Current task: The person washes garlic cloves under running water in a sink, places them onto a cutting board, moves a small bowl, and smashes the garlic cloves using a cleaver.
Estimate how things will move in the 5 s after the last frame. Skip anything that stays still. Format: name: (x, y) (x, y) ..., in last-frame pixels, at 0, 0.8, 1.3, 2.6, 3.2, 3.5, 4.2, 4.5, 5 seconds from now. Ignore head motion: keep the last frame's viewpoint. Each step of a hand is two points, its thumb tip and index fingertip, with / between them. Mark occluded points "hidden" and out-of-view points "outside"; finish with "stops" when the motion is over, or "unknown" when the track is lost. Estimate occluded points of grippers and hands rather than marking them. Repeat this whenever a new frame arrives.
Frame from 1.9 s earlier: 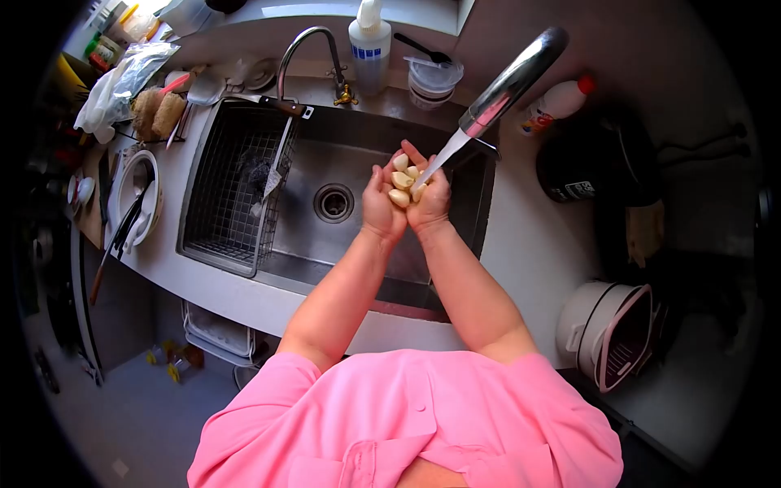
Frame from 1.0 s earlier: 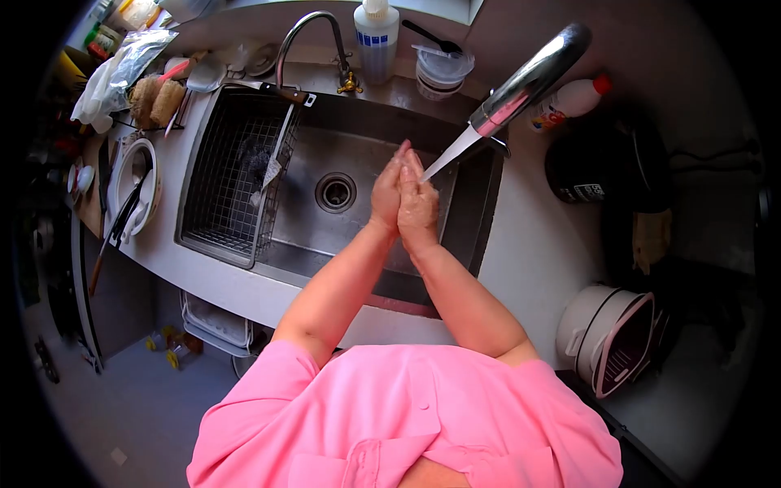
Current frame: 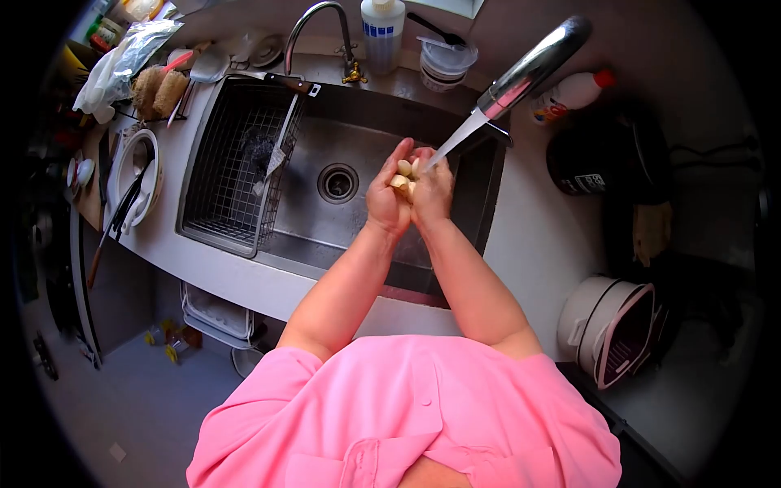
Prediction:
bunch of peeled garlic cloves: (405, 179) (405, 181) (420, 164) (407, 171) (411, 177) (407, 172) (398, 170) (400, 165) (386, 178)
left hand: (391, 156)/(410, 142) (394, 156)/(404, 145) (405, 144)/(421, 140) (384, 143)/(409, 146) (393, 157)/(409, 144) (380, 156)/(405, 137) (379, 147)/(397, 146) (388, 143)/(408, 144) (366, 165)/(386, 156)
right hand: (425, 153)/(416, 151) (423, 157)/(423, 155) (422, 157)/(419, 154) (433, 152)/(412, 155) (438, 153)/(418, 154) (445, 149)/(423, 145) (429, 168)/(412, 148) (413, 174)/(410, 164) (446, 164)/(428, 158)

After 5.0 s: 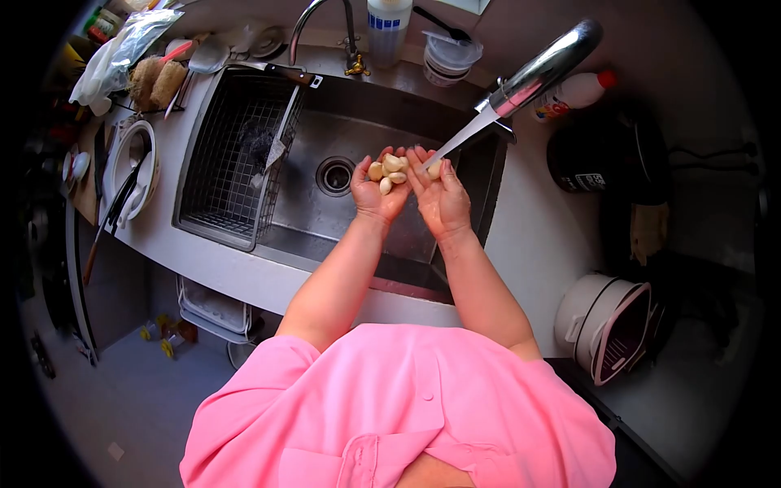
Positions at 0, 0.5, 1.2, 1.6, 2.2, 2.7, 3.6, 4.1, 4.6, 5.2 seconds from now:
bunch of peeled garlic cloves: (388, 172) (379, 175) (406, 182) (406, 184) (404, 189) (401, 191) (401, 189) (387, 183) (382, 176) (384, 176)
left hand: (368, 158)/(388, 150) (359, 161)/(376, 155) (399, 163)/(403, 163) (408, 166)/(410, 170) (405, 171)/(411, 175) (408, 171)/(414, 174) (409, 170)/(412, 178) (399, 164)/(399, 170) (392, 163)/(395, 163) (394, 163)/(395, 164)
right hand: (449, 159)/(431, 153) (407, 168)/(402, 176) (436, 159)/(434, 167) (422, 165)/(420, 169) (413, 159)/(407, 172) (418, 152)/(411, 164) (416, 151)/(408, 166) (407, 163)/(400, 161) (421, 156)/(410, 154) (409, 174)/(414, 179)

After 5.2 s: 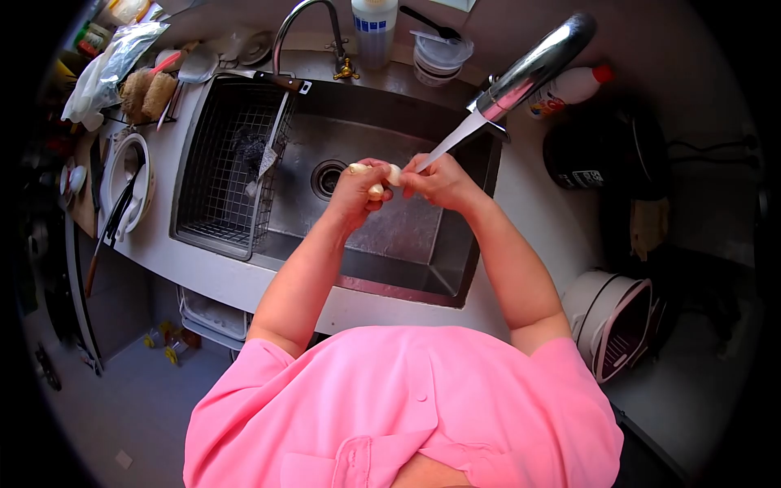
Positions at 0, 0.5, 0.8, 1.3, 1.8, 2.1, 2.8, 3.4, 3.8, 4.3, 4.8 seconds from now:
bunch of peeled garlic cloves: (376, 182) (378, 179) (375, 177) (367, 185) (380, 178) (393, 184) (393, 186) (384, 183) (393, 182) (383, 182) (393, 185)
left hand: (385, 167)/(387, 168) (387, 164)/(389, 166) (385, 163)/(388, 166) (376, 171)/(383, 170) (391, 165)/(394, 162) (402, 172)/(403, 169) (408, 180)/(410, 173) (391, 162)/(396, 159) (399, 163)/(401, 162) (397, 176)/(393, 179) (411, 189)/(405, 188)
right hand: (400, 179)/(406, 183) (404, 177)/(404, 182) (406, 173)/(407, 177) (410, 169)/(411, 177) (408, 166)/(406, 168) (418, 157)/(409, 165) (411, 164)/(404, 174) (409, 155)/(405, 169) (415, 149)/(408, 167) (407, 168)/(397, 163) (408, 165)/(409, 167)

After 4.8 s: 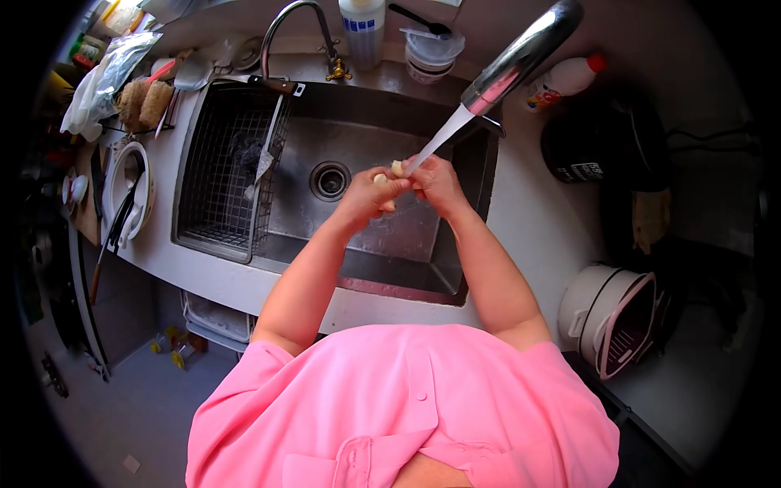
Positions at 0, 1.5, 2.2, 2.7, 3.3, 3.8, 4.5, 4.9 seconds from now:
left hand: (406, 187)/(401, 187) (385, 161)/(392, 175) (365, 155)/(380, 172) (402, 154)/(413, 176) (381, 163)/(395, 190) (374, 150)/(408, 183) (384, 153)/(396, 184) (404, 161)/(407, 193)
right hand: (402, 163)/(404, 166) (395, 162)/(389, 164) (409, 158)/(395, 170) (411, 153)/(408, 173) (404, 177)/(393, 167) (421, 164)/(416, 155) (401, 164)/(397, 178) (411, 162)/(404, 178)

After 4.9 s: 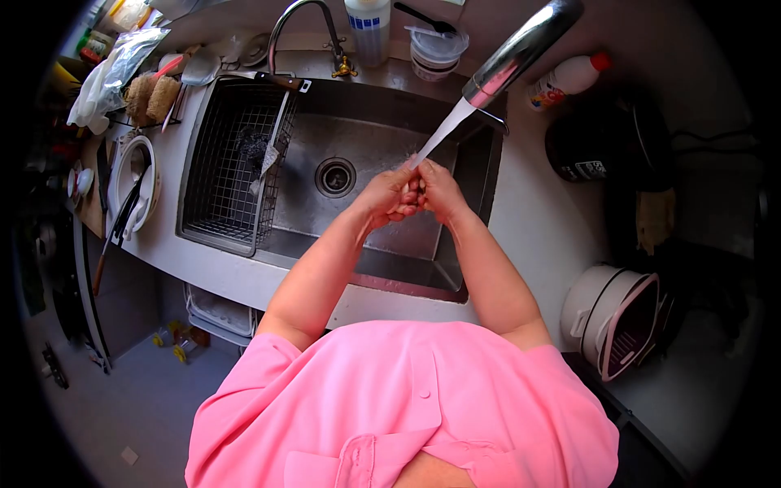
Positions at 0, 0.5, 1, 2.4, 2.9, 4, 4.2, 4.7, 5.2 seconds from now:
left hand: (408, 157)/(411, 189) (372, 150)/(390, 157) (389, 143)/(400, 150) (399, 183)/(400, 171) (404, 182)/(402, 169) (403, 182)/(405, 170) (402, 181)/(405, 170) (393, 167)/(400, 166) (383, 164)/(393, 170)
right hand: (415, 158)/(408, 174) (442, 162)/(436, 169) (394, 183)/(398, 183) (409, 173)/(410, 175) (409, 173)/(410, 175) (412, 173)/(415, 180) (413, 173)/(414, 179) (413, 170)/(414, 175) (414, 174)/(416, 171)

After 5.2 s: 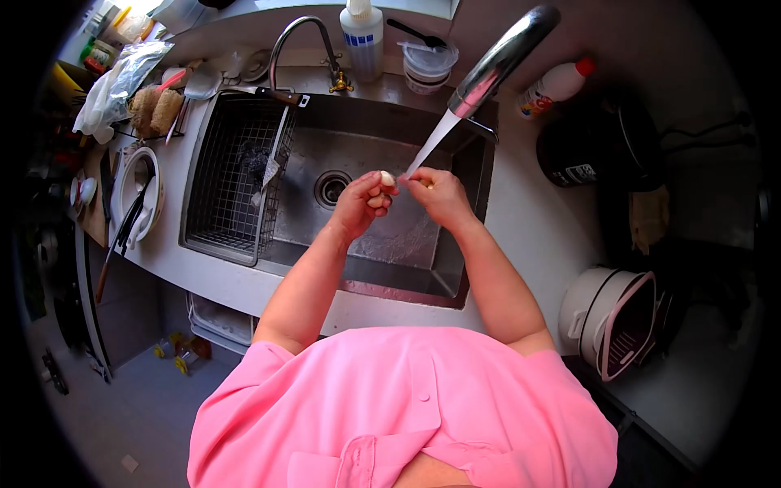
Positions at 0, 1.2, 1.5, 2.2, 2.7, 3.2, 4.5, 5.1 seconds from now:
bunch of peeled garlic cloves: (382, 190) (391, 198) (389, 199) (383, 199) (379, 192) (385, 190) (404, 196) hidden
left hand: (379, 175)/(389, 180) (387, 182)/(398, 180) (400, 183)/(401, 187) (378, 176)/(389, 179) (368, 176)/(378, 177) (374, 168)/(388, 173) (385, 174)/(400, 174) (365, 201)/(373, 199)
right hand: (409, 184)/(411, 181) (405, 191)/(407, 184) (406, 196)/(411, 193) (424, 211)/(424, 214) (408, 191)/(413, 187) (379, 191)/(386, 180) (457, 177)/(441, 156) (366, 213)/(367, 193)

